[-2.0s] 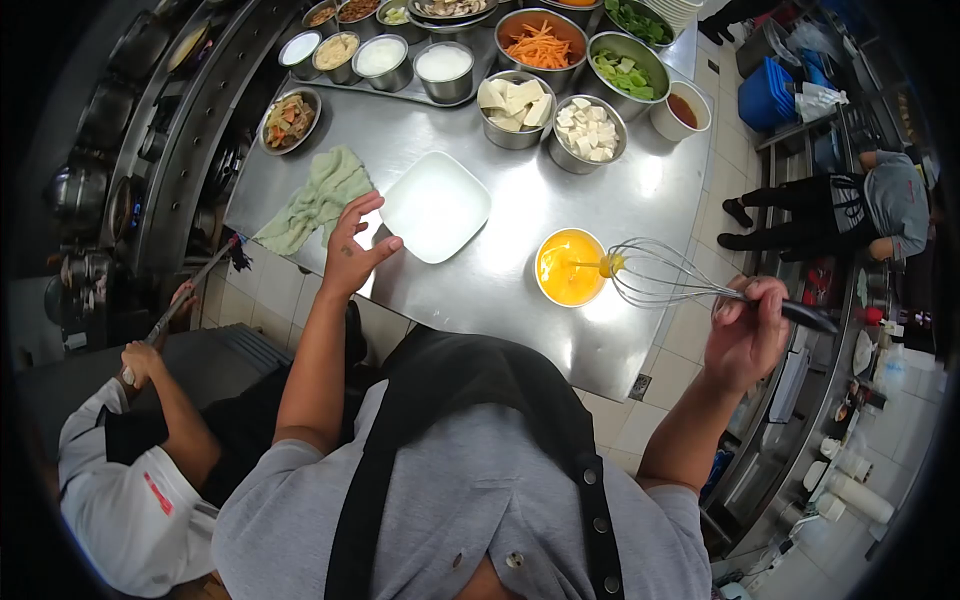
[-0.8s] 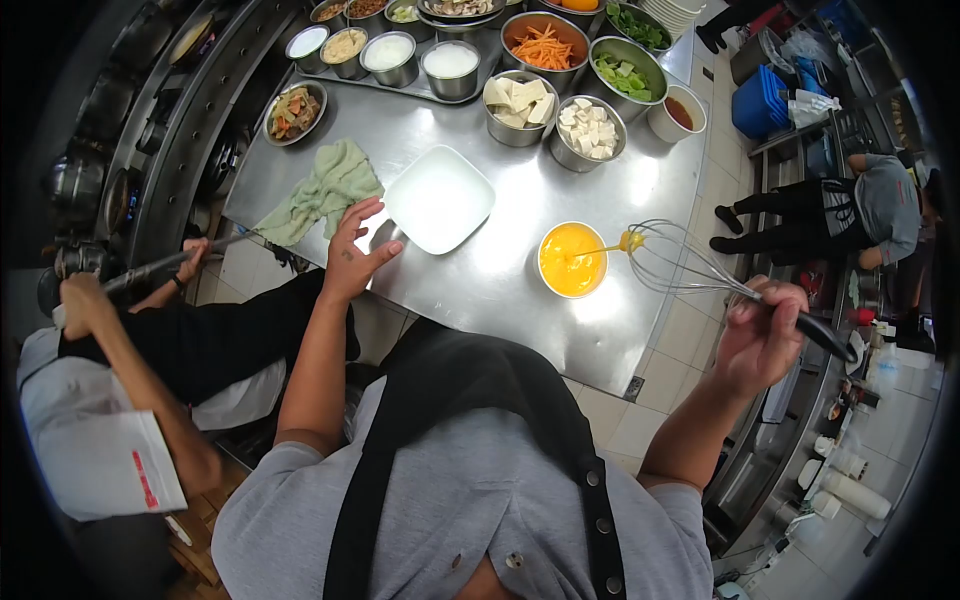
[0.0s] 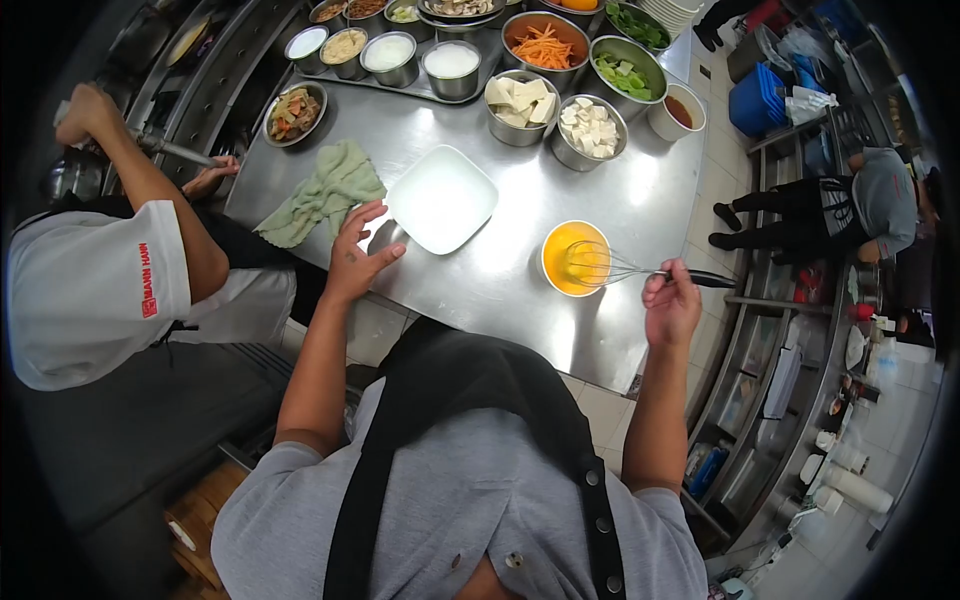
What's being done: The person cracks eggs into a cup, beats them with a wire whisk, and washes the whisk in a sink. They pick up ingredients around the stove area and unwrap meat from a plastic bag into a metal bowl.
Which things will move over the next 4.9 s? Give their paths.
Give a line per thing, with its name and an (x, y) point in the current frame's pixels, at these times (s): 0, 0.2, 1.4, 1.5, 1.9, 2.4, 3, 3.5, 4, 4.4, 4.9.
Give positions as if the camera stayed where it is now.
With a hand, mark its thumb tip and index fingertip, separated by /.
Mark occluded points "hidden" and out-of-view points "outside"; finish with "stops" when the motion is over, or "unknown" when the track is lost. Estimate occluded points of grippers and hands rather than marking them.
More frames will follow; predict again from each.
wire whisk with black handle: (645, 271) (683, 267) (671, 268) (702, 272) (665, 270) (615, 268) (681, 266) (644, 271) (621, 260) (615, 265) (713, 270)
right hand: (684, 261)/(668, 266) (734, 266)/(714, 264) (720, 259)/(701, 263) (759, 268)/(737, 268) (690, 267)/(679, 267) (651, 259)/(635, 265) (711, 262)/(697, 262) (677, 259)/(662, 265) (629, 259)/(627, 258) (641, 251)/(629, 259) (770, 271)/(747, 271)

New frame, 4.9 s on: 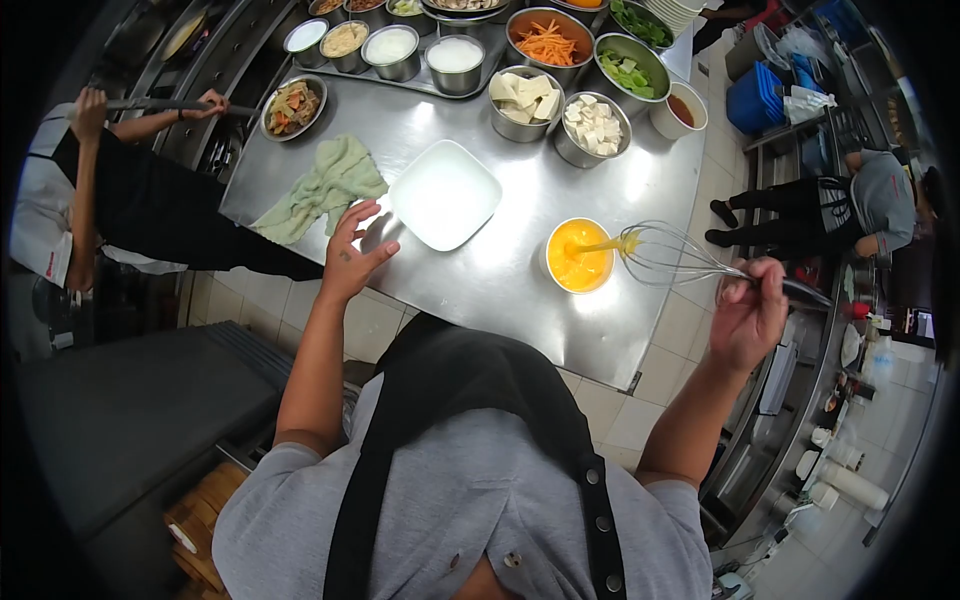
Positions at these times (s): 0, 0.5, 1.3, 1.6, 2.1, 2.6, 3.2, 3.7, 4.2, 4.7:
wire whisk with black handle: (720, 270) (617, 261) (708, 277) (607, 267) (615, 262) (609, 255) (695, 293) (717, 313) (600, 306) (597, 313)
right hand: (775, 272)/(753, 271) (635, 250)/(625, 255) (751, 286)/(733, 282) (610, 264)/(605, 265) (618, 251)/(613, 255) (612, 245)/(607, 250) (700, 293)/(696, 293) (721, 332)/(721, 328) (590, 342)/(584, 328) (598, 352)/(586, 335)

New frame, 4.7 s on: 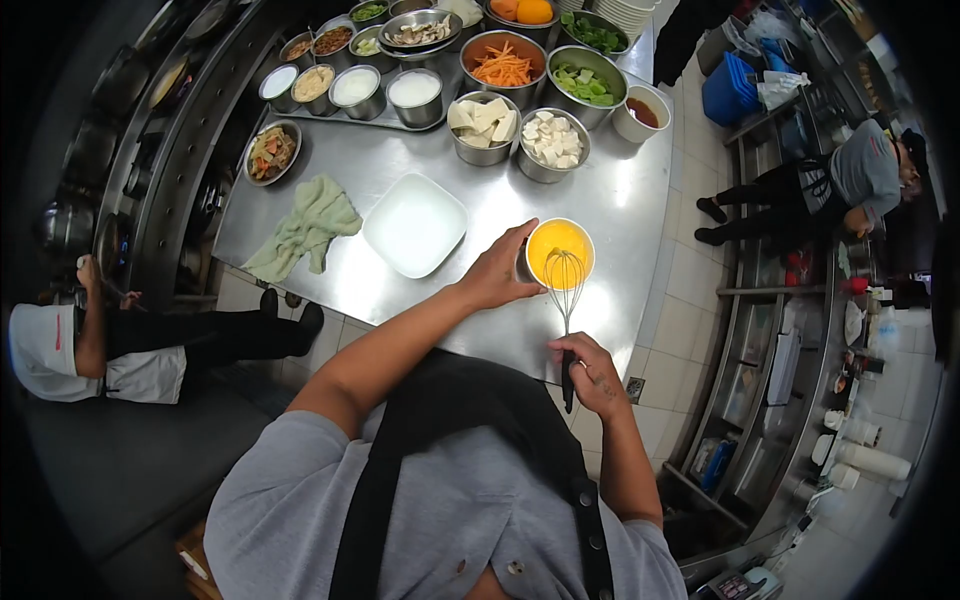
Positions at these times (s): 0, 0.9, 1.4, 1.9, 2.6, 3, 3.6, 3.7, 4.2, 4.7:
wire whisk with black handle: (567, 324) (603, 287) (612, 277) (622, 263) (627, 262) (624, 258) (601, 275) (595, 276) (505, 170) (138, 210)
white cup of beaten eggs: (558, 253) (578, 238) (585, 225) (586, 224) (586, 224) (586, 224) (586, 224) (586, 224) (586, 224) hidden
left hand: (540, 291)/(533, 222) (567, 274)/(550, 210) (580, 263)/(558, 203) (566, 266)/(545, 212) (494, 261)/(476, 232) (392, 231)/(375, 209) (206, 232)/(209, 227) (200, 235)/(201, 230) (194, 280)/(193, 278) (158, 334)/(159, 334)
right hand: (573, 363)/(558, 347) (607, 323)/(613, 309) (620, 311)/(624, 296) (635, 294)/(636, 278) (642, 291)/(640, 277) (637, 290)/(636, 275) (602, 282)/(596, 284) (597, 280)/(590, 282) (506, 183)/(502, 191) (135, 204)/(138, 208)

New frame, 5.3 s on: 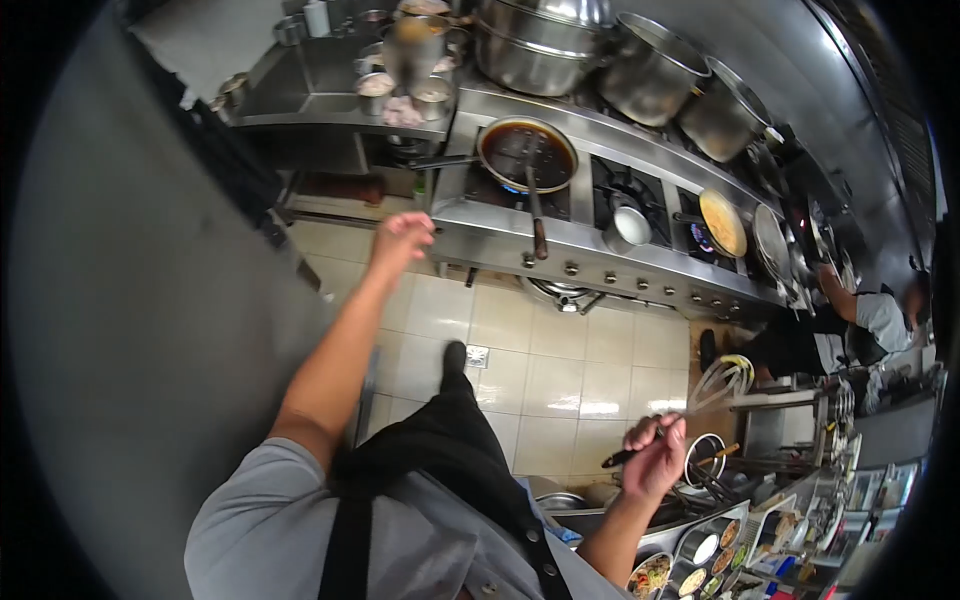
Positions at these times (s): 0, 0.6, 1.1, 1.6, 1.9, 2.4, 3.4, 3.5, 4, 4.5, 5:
wire whisk with black handle: (678, 417) (633, 135) (510, 48) (368, 18) (346, 31) (329, 43) (337, 40) (338, 40) (340, 37) (345, 37) (330, 61)
left hand: (427, 228)/(429, 223) (329, 103)/(328, 106) (305, 63)/(305, 65) (335, 33)/(335, 34) (340, 25)/(347, 30) (331, 43)/(333, 45) (331, 46)/(332, 47) (331, 43)/(333, 44) (333, 43)/(336, 44) (331, 39)/(331, 43) (354, 31)/(346, 30)
right hand: (677, 431)/(666, 423) (635, 140)/(625, 140) (512, 49)/(503, 52) (376, 9)/(374, 17) (345, 31)/(344, 36) (329, 43)/(332, 44) (340, 43)/(341, 43) (340, 42)/(341, 43) (343, 38)/(344, 41) (347, 39)/(349, 39) (331, 62)/(338, 62)

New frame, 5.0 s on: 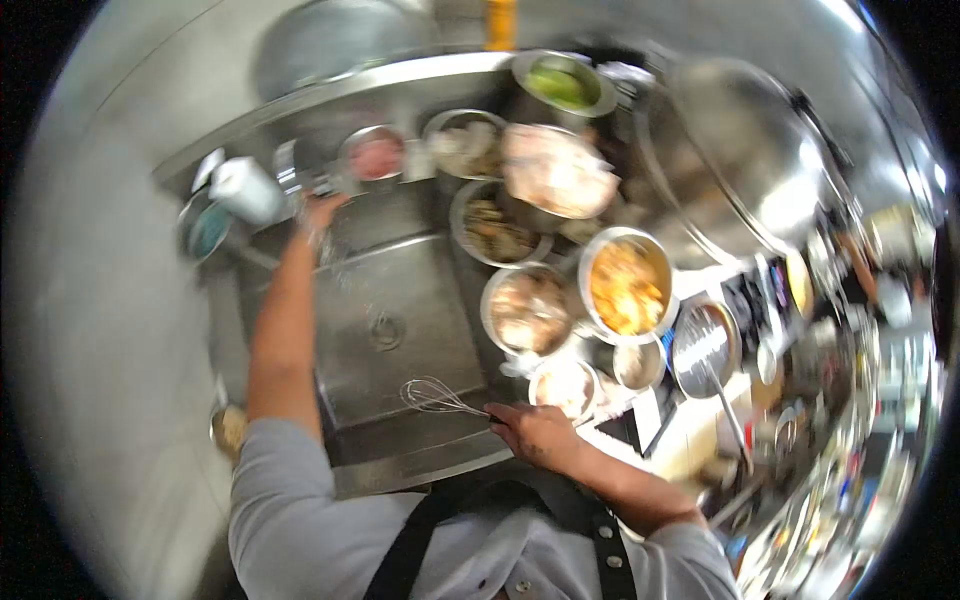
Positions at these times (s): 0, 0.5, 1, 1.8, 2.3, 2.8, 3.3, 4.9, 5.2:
wire whisk with black handle: (474, 411) (600, 432) (695, 428) (819, 429) (755, 503) (788, 500) (832, 483) hidden hidden
left hand: (348, 198)/(317, 187) (322, 215)/(308, 189) (284, 276)/(249, 263) (470, 463)/(391, 529) (790, 392)/(805, 402) (842, 408)/(850, 397) (816, 402)/(816, 395) unknown
right hand: (501, 431)/(495, 409) (616, 457)/(615, 433) (705, 453)/(701, 450) (812, 436)/(814, 430) (757, 499)/(759, 495) (796, 493)/(790, 492) (838, 480)/(836, 478) unknown

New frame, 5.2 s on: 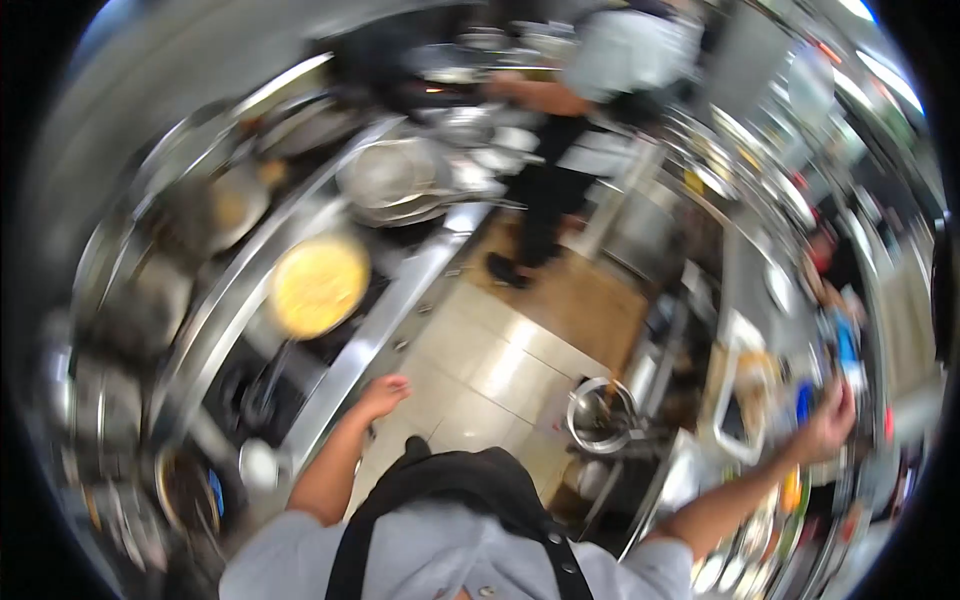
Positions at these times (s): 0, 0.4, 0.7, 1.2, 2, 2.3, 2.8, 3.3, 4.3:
red utility lighter: (888, 421) (888, 421) (886, 441) (754, 318) (392, 145) (369, 145) (367, 145) (358, 143) (356, 143)
left hand: (410, 393)/(405, 385) (439, 357)/(436, 358) (439, 352)/(432, 359) (469, 319)/(465, 323) (452, 302)/(442, 313) (449, 277)/(453, 275) (450, 290)/(452, 286) (433, 331)/(440, 330) (457, 475)/(466, 477)
right hand: (840, 386)/(844, 380) (911, 432)/(908, 438) (887, 428)/(887, 435) (883, 250)/(884, 240) (399, 138)/(401, 146) (371, 134)/(373, 140) (365, 133)/(361, 136) (353, 135)/(351, 138) (352, 134)/(346, 137)

